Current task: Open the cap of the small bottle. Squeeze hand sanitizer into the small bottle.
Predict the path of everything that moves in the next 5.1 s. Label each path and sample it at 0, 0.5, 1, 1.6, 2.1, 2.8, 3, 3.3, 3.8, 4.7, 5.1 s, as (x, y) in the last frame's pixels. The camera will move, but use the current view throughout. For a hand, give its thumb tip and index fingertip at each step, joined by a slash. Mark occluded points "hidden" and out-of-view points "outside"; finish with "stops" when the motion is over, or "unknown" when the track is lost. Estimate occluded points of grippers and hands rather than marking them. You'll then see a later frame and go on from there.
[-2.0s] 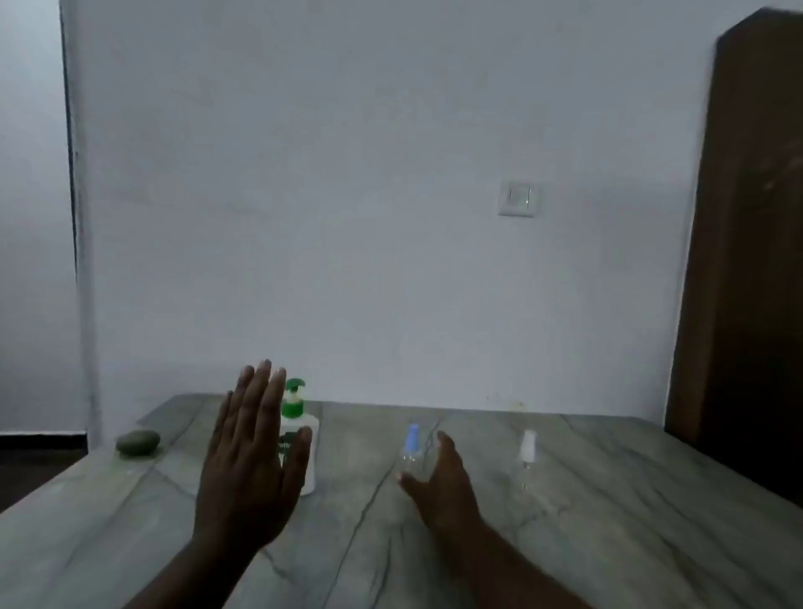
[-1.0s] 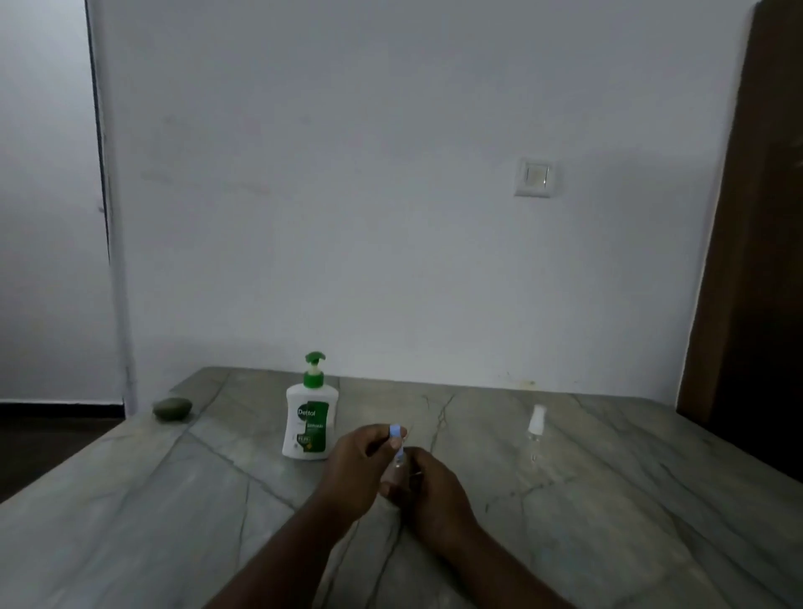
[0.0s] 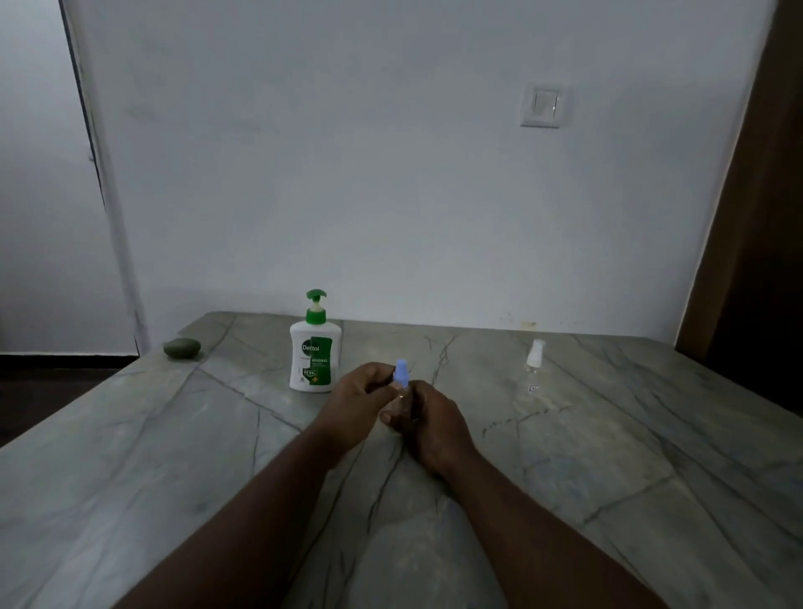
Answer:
small clear plastic bottle: (399, 406) (400, 406) (401, 405) (401, 405) (402, 407) (400, 405) (399, 404) (398, 401) (399, 401) (401, 397) (364, 361)
blue spray cap with tube: (401, 373) (401, 372) (401, 371) (401, 370) (401, 370) (401, 368) (399, 358) (382, 341) (338, 329) (365, 410) (323, 408)
left hand: (393, 385)/(401, 381) (394, 381)/(406, 374) (396, 381)/(405, 376) (398, 379)/(404, 379) (412, 384)/(410, 366) (400, 382)/(403, 380) (401, 373)/(404, 370) (389, 354)/(391, 346) (347, 342)/(349, 337) (386, 411)/(370, 395) (374, 391)/(356, 361)
right hand: (378, 412)/(393, 398) (380, 411)/(394, 394) (383, 412)/(394, 398) (388, 410)/(394, 394) (387, 411)/(396, 389) (382, 409)/(394, 393) (382, 409)/(394, 394) (377, 413)/(392, 394) (378, 417)/(394, 399) (380, 412)/(397, 397) (348, 367)/(358, 364)

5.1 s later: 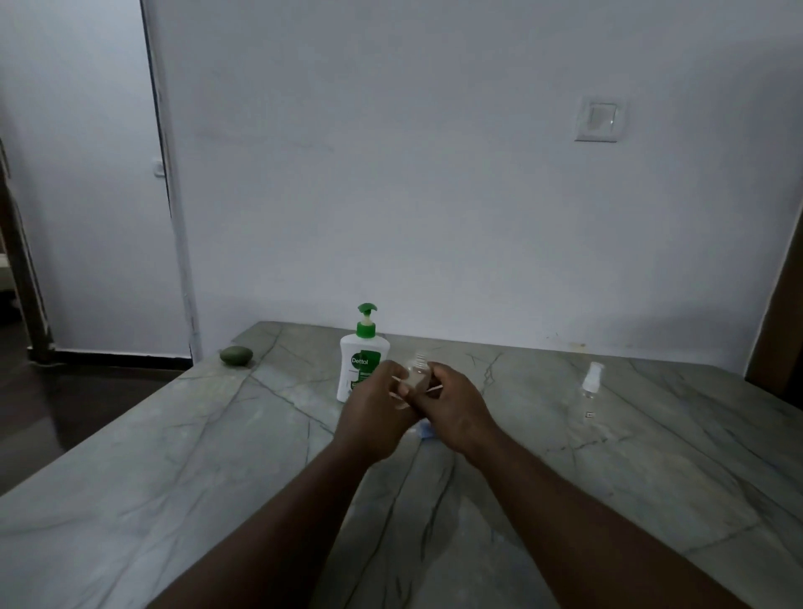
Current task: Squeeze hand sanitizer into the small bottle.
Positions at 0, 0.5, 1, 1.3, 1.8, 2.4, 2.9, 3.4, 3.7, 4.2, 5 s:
small clear plastic bottle: (415, 377) (350, 346) (359, 340) stops
left hand: (425, 407)/(406, 376) (363, 354)/(342, 341) (368, 347)/(358, 337) (369, 344)/(362, 339) (371, 348)/(364, 345) (374, 349)/(363, 340) (373, 351)/(361, 344) (372, 354)/(357, 345) (373, 351)/(351, 337) stops
right hand: (400, 382)/(409, 379) (386, 299)/(370, 286) (382, 307)/(364, 299) (384, 312)/(364, 299) (385, 320)/(364, 307) (390, 317)/(366, 302) (388, 319)/(364, 308) (389, 312)/(366, 305) stops

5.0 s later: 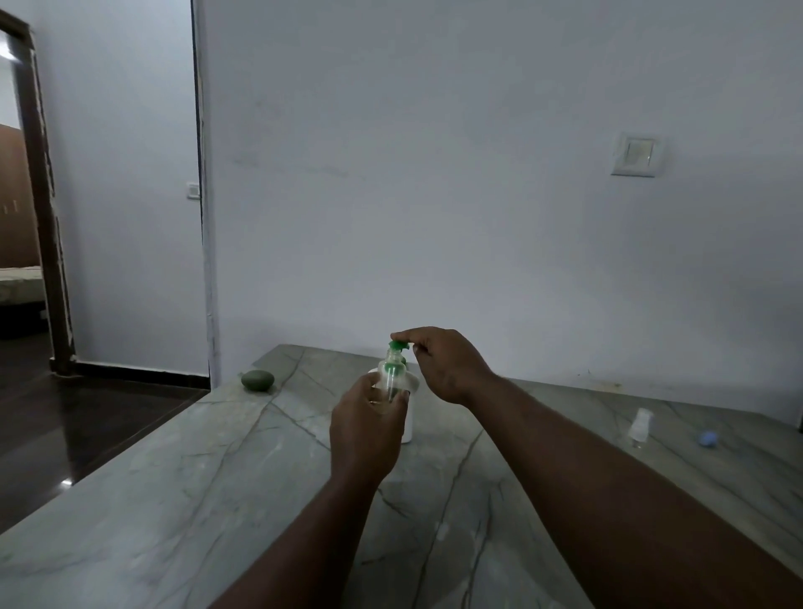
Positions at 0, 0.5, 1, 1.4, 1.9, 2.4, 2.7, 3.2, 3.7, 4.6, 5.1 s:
left hand: (404, 388)/(382, 372) (401, 391)/(385, 379) (401, 387)/(378, 369) (403, 390)/(384, 378) (400, 391)/(384, 382) (404, 388)/(385, 376) (400, 393)/(387, 389) (402, 387)/(387, 381) (402, 391)/(391, 391) (401, 389)/(389, 385) (400, 388)/(387, 384)

